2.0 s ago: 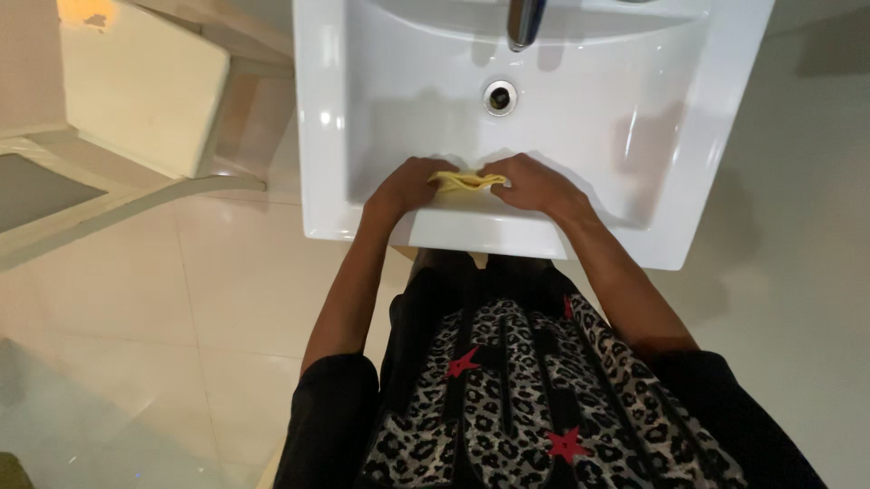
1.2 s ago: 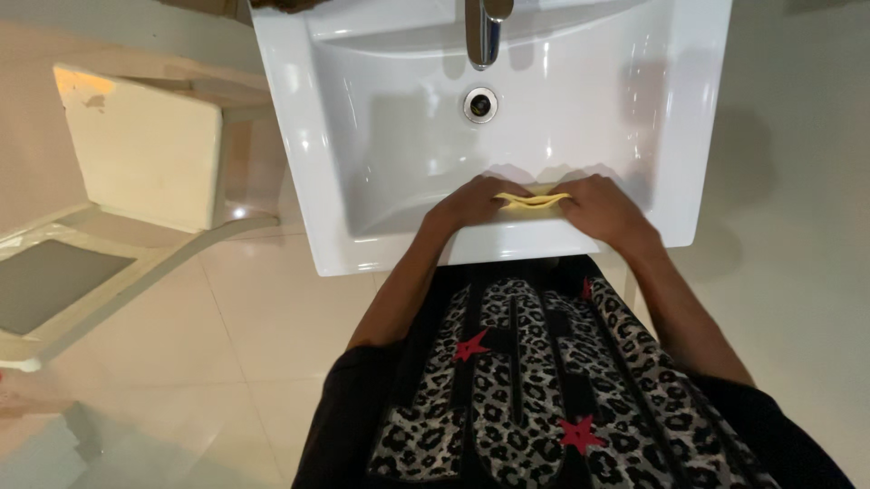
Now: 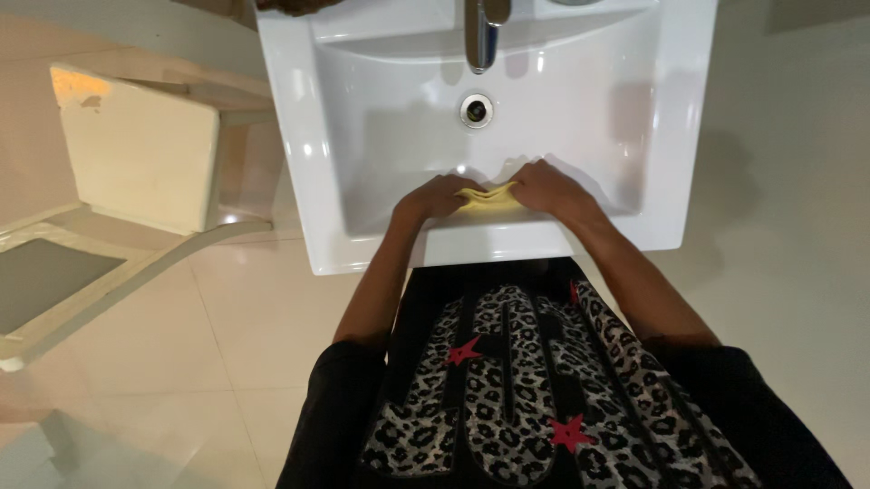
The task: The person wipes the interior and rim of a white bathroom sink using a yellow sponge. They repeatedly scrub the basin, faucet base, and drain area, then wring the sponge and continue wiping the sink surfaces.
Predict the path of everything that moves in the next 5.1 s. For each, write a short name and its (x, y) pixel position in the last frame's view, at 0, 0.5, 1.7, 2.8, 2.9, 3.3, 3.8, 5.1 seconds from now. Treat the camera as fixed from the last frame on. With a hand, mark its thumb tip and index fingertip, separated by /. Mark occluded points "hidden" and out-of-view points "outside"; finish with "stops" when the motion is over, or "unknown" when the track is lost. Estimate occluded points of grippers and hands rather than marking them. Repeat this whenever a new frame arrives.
yellow sponge cloth: (488, 197) (561, 205) (421, 195) (535, 175) (554, 182) (576, 201) (504, 202) (461, 197)
left hand: (464, 202)/(482, 191) (544, 211)/(560, 201) (390, 216)/(405, 193) (517, 195)/(527, 160) (533, 195)/(555, 168) (559, 197)/(583, 188) (492, 204)/(507, 196) (454, 197)/(461, 192)
right hand: (517, 189)/(511, 190) (587, 210)/(571, 198) (465, 191)/(456, 164) (601, 202)/(592, 194) (606, 200)/(594, 191) (607, 196)/(590, 182) (514, 186)/(518, 199) (471, 190)/(473, 198)

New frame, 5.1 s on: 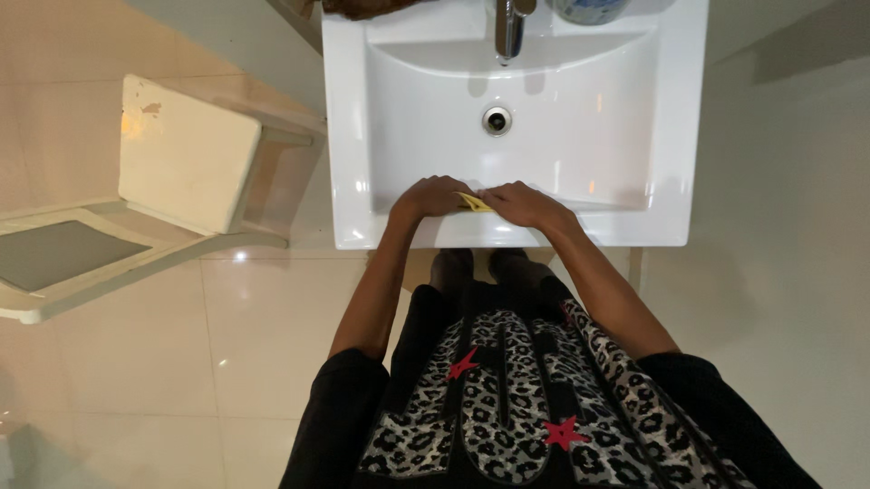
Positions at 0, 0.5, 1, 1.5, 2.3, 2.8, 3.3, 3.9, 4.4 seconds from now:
yellow sponge cloth: (473, 202) (509, 201) (474, 171) (335, 23) (387, 24) (357, 46) (417, 63) (540, 78) (607, 19)
left hand: (466, 202)/(472, 199) (490, 197)/(506, 186) (472, 197)/(466, 167) (351, 64)/(326, 24) (385, 69)/(396, 18) (390, 72)/(358, 44) (449, 87)/(422, 60) (542, 79)/(534, 52) (601, 66)/(622, 12)
right hand: (483, 194)/(484, 205) (518, 220)/(525, 207) (496, 156)/(489, 151) (499, 153)/(494, 145) (495, 151)/(489, 141) (498, 151)/(493, 140) (507, 147)/(501, 136) (539, 168)/(532, 159) (546, 165)/(541, 164)

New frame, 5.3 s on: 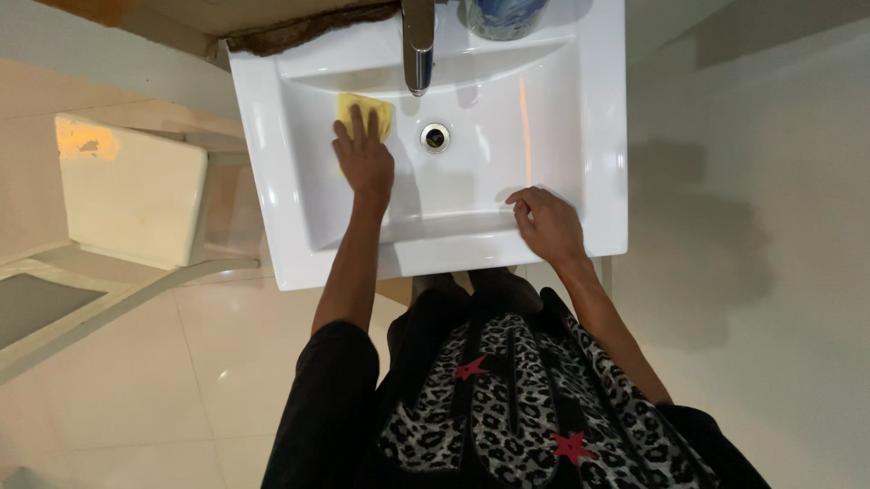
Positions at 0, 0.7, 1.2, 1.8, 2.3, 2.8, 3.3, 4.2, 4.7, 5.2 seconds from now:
yellow sponge cloth: (363, 117) (509, 90) (541, 175) (460, 203) (398, 208) (346, 217) (303, 215) (370, 50) (374, 45) (391, 50)
left hand: (373, 146)/(371, 112) (508, 130)/(515, 81) (536, 199)/(554, 165) (447, 205)/(465, 199) (394, 215)/(402, 208) (333, 235)/(341, 219) (325, 238)/(298, 200) (394, 85)/(379, 36) (374, 77)/(379, 33) (417, 86)/(407, 42)
right hand: (520, 203)/(513, 204) (521, 200)/(511, 195) (548, 193)/(548, 173) (468, 193)/(469, 201) (402, 210)/(411, 214) (369, 215)/(349, 206) (403, 215)/(387, 210) (445, 220)/(438, 219) stops

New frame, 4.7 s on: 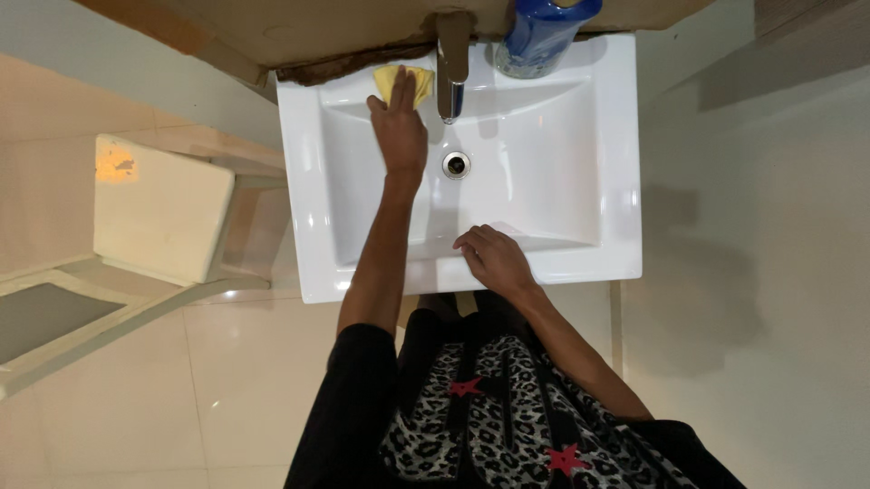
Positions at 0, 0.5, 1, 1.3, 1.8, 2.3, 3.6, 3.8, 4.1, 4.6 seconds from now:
yellow sponge cloth: (404, 84) (419, 88) (475, 91) (371, 98) (416, 106) (359, 131) (571, 93) (599, 79) (544, 105) (431, 123)
left hand: (402, 113)/(410, 74) (441, 122)/(435, 82) (457, 118)/(470, 73) (383, 129)/(377, 82) (420, 136)/(425, 99) (378, 160)/(359, 123) (572, 121)/(576, 84) (595, 115)/(606, 67) (533, 139)/(553, 89) (426, 146)/(433, 111)
right hand: (465, 247)/(459, 248) (465, 247)/(460, 248) (465, 248)/(462, 250) (468, 251)/(464, 250) (472, 252)/(465, 245) (522, 194)/(520, 179) (562, 209)/(551, 197) (567, 211)/(555, 201) (564, 213)/(552, 204) (556, 206)/(547, 199)

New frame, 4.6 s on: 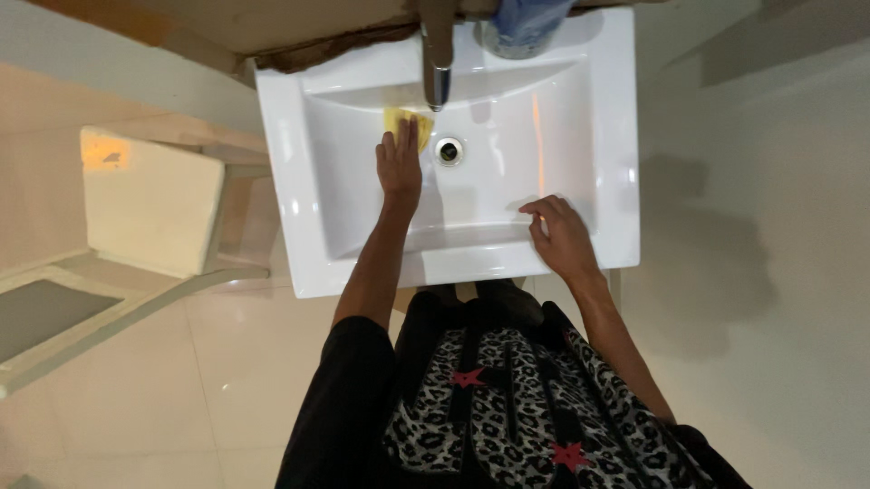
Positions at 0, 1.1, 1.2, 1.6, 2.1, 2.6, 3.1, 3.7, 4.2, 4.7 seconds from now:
yellow sponge cloth: (408, 129) (480, 133) (494, 126) (551, 122) (550, 156) (486, 156) (567, 187) (443, 183) (539, 193) (456, 210)
left hand: (404, 154)/(409, 117) (501, 157)/(481, 121) (517, 149)/(495, 113) (571, 152)/(554, 110) (533, 192)/(557, 144) (496, 191)/(495, 139) (569, 221)/(577, 165) (453, 221)/(451, 174) (544, 226)/(544, 177) (440, 237)/(466, 210)
right hand: (535, 219)/(526, 212) (530, 215)/(524, 202) (538, 223)/(531, 209) (558, 228)/(548, 222) (566, 243)/(555, 248) (568, 247)/(555, 252) (572, 244)/(558, 239) (573, 241)/(557, 243) (566, 242)/(555, 246) (567, 235)/(552, 241)

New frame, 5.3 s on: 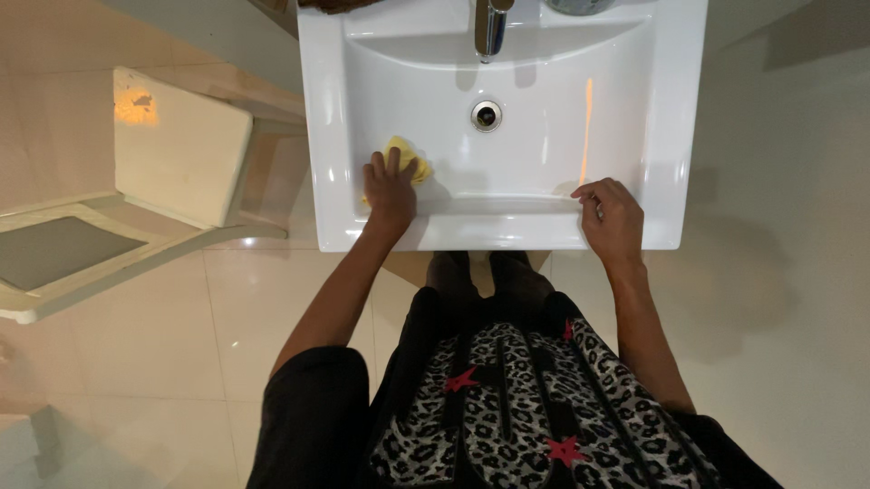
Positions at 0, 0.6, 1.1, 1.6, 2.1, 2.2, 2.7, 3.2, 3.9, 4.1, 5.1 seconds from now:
yellow sponge cloth: (402, 163) (391, 118) (380, 74) (415, 120) (428, 157) (431, 150) (443, 89) (461, 87) (494, 98) (509, 125) (496, 115)
left hand: (403, 190)/(412, 160) (393, 149)/(395, 110) (374, 103)/(383, 60) (424, 151)/(424, 114) (426, 191)/(438, 156) (428, 182)/(443, 145) (437, 111)/(455, 76) (456, 121)/(481, 87) (491, 130)/(512, 104) (498, 155)/(526, 126) (475, 138)/(500, 110)

